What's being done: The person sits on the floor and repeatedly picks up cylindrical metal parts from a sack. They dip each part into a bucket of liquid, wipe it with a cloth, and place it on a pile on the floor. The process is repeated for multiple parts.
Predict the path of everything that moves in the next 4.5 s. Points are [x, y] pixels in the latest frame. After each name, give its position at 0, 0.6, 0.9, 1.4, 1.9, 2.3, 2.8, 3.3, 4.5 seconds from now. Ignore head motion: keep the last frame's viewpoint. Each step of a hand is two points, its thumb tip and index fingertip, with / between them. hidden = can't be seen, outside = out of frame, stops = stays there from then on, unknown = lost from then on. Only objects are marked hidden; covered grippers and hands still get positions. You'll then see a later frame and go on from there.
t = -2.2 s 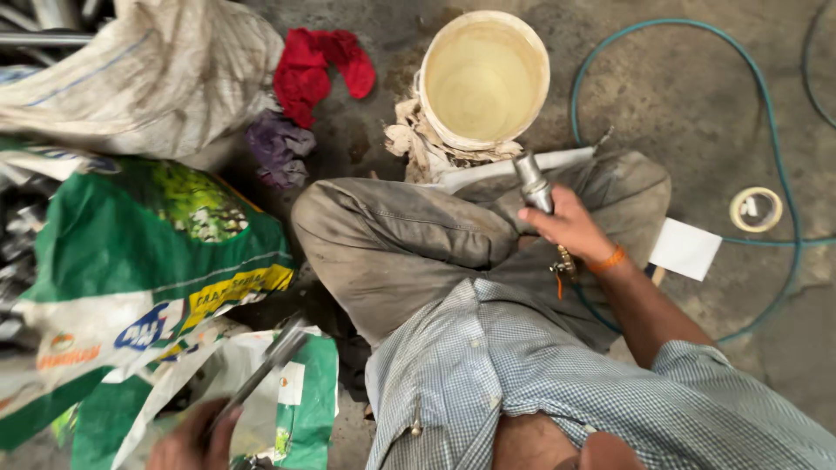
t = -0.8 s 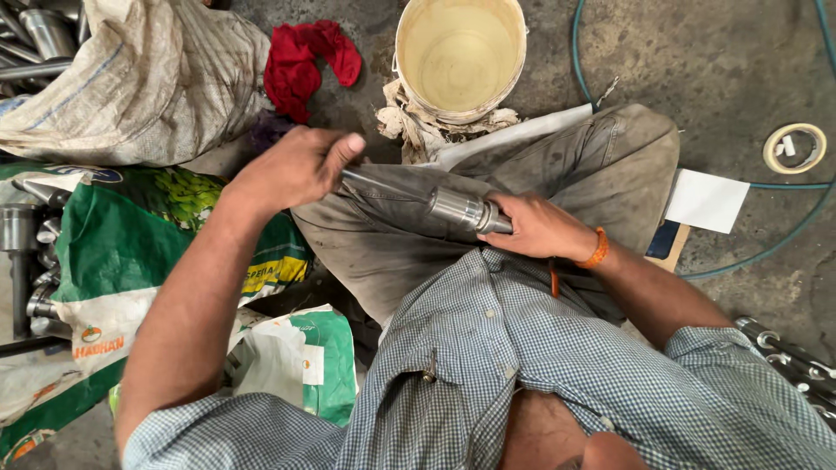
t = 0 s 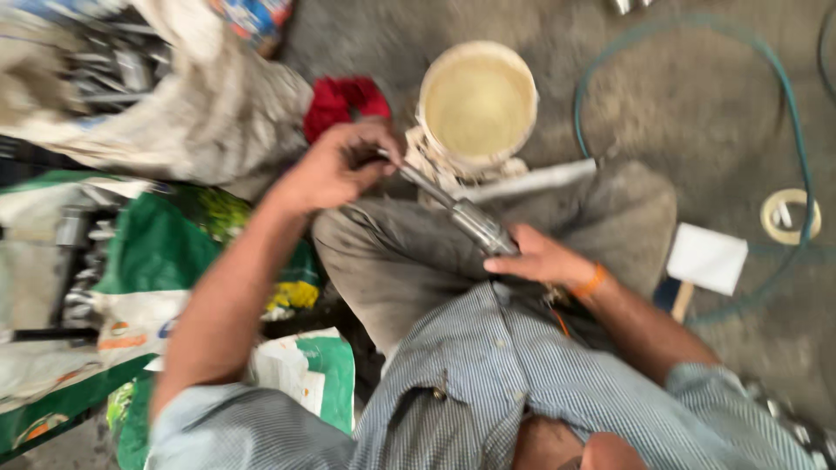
steel hose fitting with orange valve: [499, 243] [504, 193] [500, 220] [565, 200] [596, 185] [594, 181] [532, 219] [591, 185] [527, 210]
steel cylinder part with stem: [460, 211] [469, 144] [460, 183] [559, 136] [605, 133] [603, 135] [499, 172] [606, 125] [504, 157]
red cloth: [342, 102] [342, 102] [342, 102] [342, 102] [356, 104] [309, 142] [324, 190] stops
left hand: [397, 170]/[398, 152] [385, 128]/[429, 93] [379, 157]/[420, 105] [435, 140]/[408, 102] [336, 90]/[340, 81] [291, 156]/[286, 138] [519, 158]/[512, 141] [549, 280]/[555, 225] [522, 180]/[550, 195]
right hand: [486, 265]/[487, 242] [479, 213]/[484, 191] [478, 239]/[475, 205] [537, 216]/[542, 208] [573, 193]/[578, 186] [573, 191]/[576, 185] [515, 223]/[537, 211] [571, 185]/[572, 197] [524, 256]/[538, 209]

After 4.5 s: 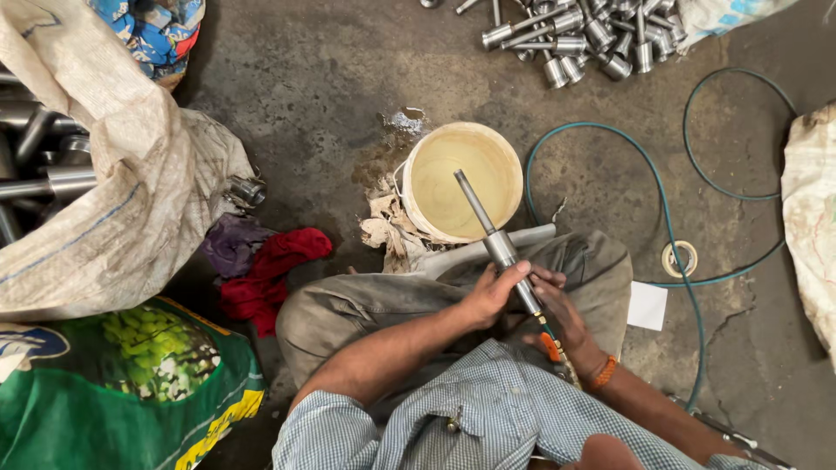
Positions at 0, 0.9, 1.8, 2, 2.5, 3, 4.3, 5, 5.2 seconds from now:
steel hose fitting with orange valve: [526, 292] [531, 265] [542, 229] [535, 221] [520, 207] [515, 204] [544, 307] [515, 283] [531, 306]
steel cylinder part with stem: [495, 236] [489, 223] [490, 200] [484, 195] [473, 187] [470, 185] [520, 239] [494, 240] [516, 257]
left hand: [523, 264]/[546, 276] [506, 246]/[537, 251] [514, 248]/[533, 230] [510, 245]/[528, 226] [501, 235]/[520, 215] [501, 233]/[516, 212] [538, 263]/[554, 266] [532, 239]/[524, 225] [522, 286]/[525, 242]
right hand: [524, 337]/[539, 292] [570, 304]/[546, 258] [607, 241]/[535, 230] [602, 231]/[531, 223] [581, 210]/[524, 209] [573, 204]/[518, 207] [569, 320]/[544, 304] [505, 285]/[507, 271] [530, 313]/[509, 310]

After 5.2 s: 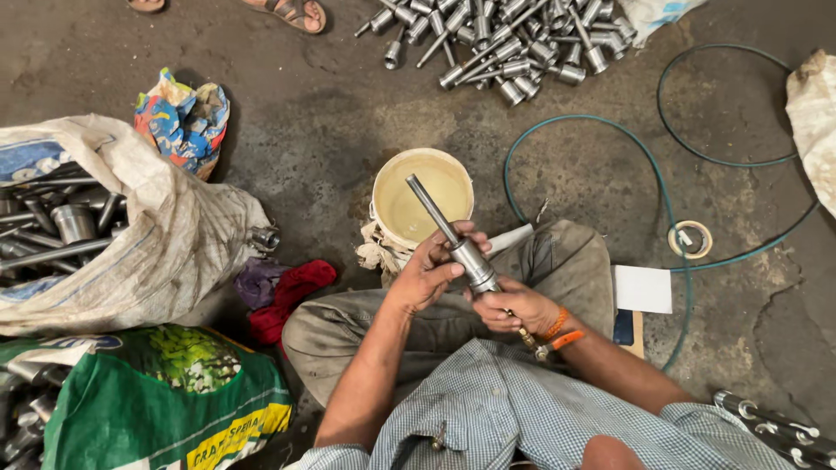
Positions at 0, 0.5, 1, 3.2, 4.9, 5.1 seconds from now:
steel hose fitting with orange valve: [490, 291] [487, 299] [497, 305] [549, 239] [486, 282] [475, 305]
steel cylinder part with stem: [461, 247] [456, 256] [461, 268] hidden hidden hidden
steel cylinder part with stem: hidden hidden hidden hidden outside [360, 353]
left hand: [460, 267]/[463, 231] [464, 278]/[459, 238] [435, 245]/[430, 228] [478, 35]/[479, 33] outside [299, 408]/[295, 396]
right hand: [488, 296]/[473, 298] [483, 310]/[478, 311] [480, 324]/[472, 295] [544, 261]/[535, 256] [481, 308]/[485, 296] [474, 330]/[475, 311]

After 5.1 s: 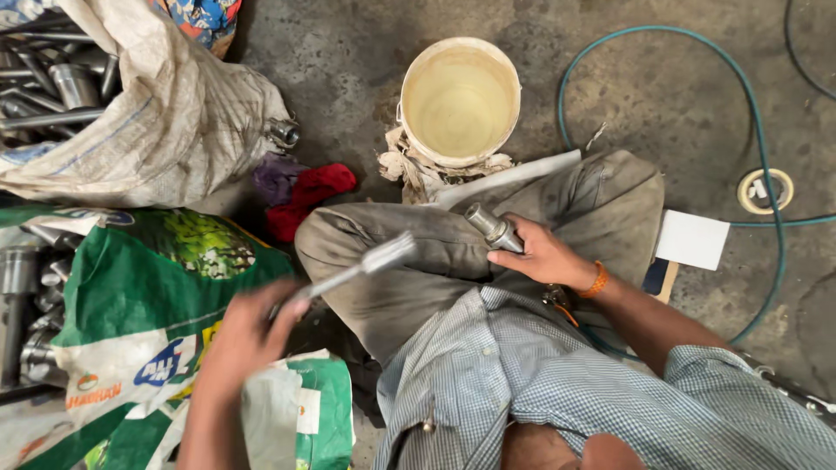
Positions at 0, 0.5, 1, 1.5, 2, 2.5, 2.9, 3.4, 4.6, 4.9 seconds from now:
steel hose fitting with orange valve: [496, 231] [511, 267] [500, 240] [500, 246] [512, 245] [549, 209] [572, 185] [542, 220] [513, 192] [524, 170]
steel cylinder part with stem: [368, 264] [453, 244] [468, 191] [468, 197] [474, 202] [537, 141] [581, 116] [519, 156] [476, 146] [479, 136]
left hand: [302, 308]/[300, 295] [396, 233]/[394, 223] [418, 190]/[403, 128] [398, 185]/[409, 122] [405, 171]/[426, 128] [516, 264]/[516, 228] [565, 256]/[551, 247] [524, 171]/[545, 192] [490, 158]/[526, 173] [495, 157]/[532, 161]
right hand: [491, 257]/[496, 237] [500, 288]/[503, 259] [482, 261]/[485, 233] [483, 264]/[486, 246] [491, 262]/[497, 241] [523, 225]/[528, 210] [549, 195]/[556, 182] [549, 223]/[543, 222] [520, 235]/[522, 186] [551, 192]/[535, 162]

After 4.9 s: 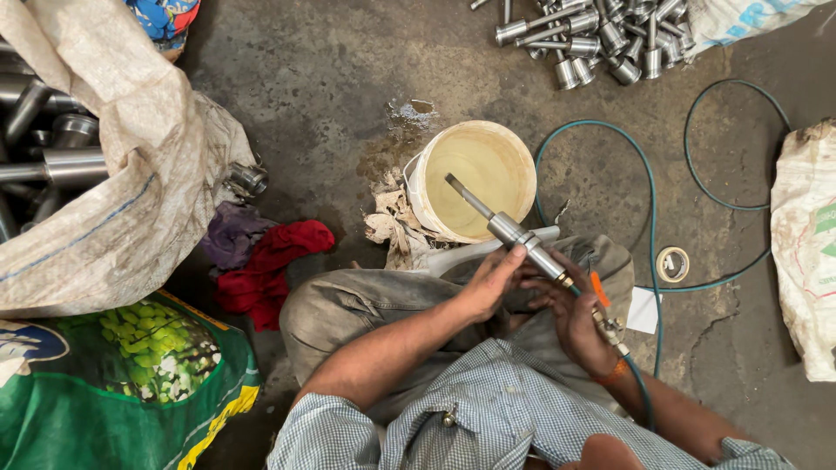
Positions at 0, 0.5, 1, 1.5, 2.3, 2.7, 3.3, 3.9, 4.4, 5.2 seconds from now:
steel hose fitting with orange valve: [546, 264] [556, 243] [559, 234] [551, 225] [538, 214] [533, 211] [541, 260] [558, 299] [519, 283] [533, 300]
steel cylinder part with stem: [498, 222] [503, 209] [509, 202] [502, 198] [491, 190] [489, 190] [499, 205] [563, 242] [517, 244] [531, 258]
left hand: [517, 247]/[543, 250] [521, 249]/[540, 242] [522, 251]/[531, 230] [541, 297]/[548, 271] [543, 292]/[545, 258] [539, 290]/[539, 258] [504, 194]/[526, 214] [567, 255]/[574, 262] [560, 238]/[553, 233] [551, 297]/[552, 243]
right hand: [591, 298]/[551, 254] [620, 260]/[555, 243] [623, 248]/[556, 236] [614, 235]/[554, 227] [592, 216]/[544, 210] [589, 217]/[541, 212] [560, 309]/[571, 255] [577, 293]/[532, 274] [502, 296]/[494, 282] [527, 304]/[508, 295]

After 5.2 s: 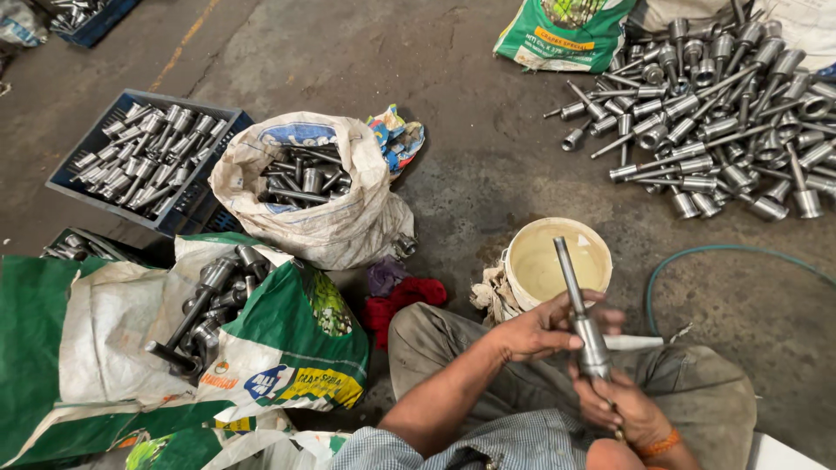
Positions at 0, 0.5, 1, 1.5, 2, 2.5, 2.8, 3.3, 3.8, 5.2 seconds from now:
steel hose fitting with orange valve: [598, 379] [596, 368] [596, 378] [611, 389] [646, 358] [650, 352] [670, 351] [684, 334] [671, 357] [560, 387]
steel cylinder part with stem: [584, 321] [581, 315] [574, 322] [597, 326] [646, 207] hidden hidden hidden hidden hidden
left hand: [581, 339]/[592, 301] [573, 342]/[586, 305] [557, 294]/[559, 274] [603, 282]/[595, 272] [671, 190]/[655, 189] [682, 160]/[684, 145] [451, 317]/[450, 314] [262, 468]/[277, 469] [263, 419]/[268, 430] [426, 375]/[426, 359]
right hand: [588, 378]/[576, 371] [585, 375]/[571, 368] [573, 383]/[578, 366] [590, 396]/[593, 362] [629, 372]/[627, 369] [635, 367]/[632, 365] [654, 365]/[661, 377] [673, 346]/[673, 357] [651, 369]/[664, 390] [554, 414]/[554, 384]

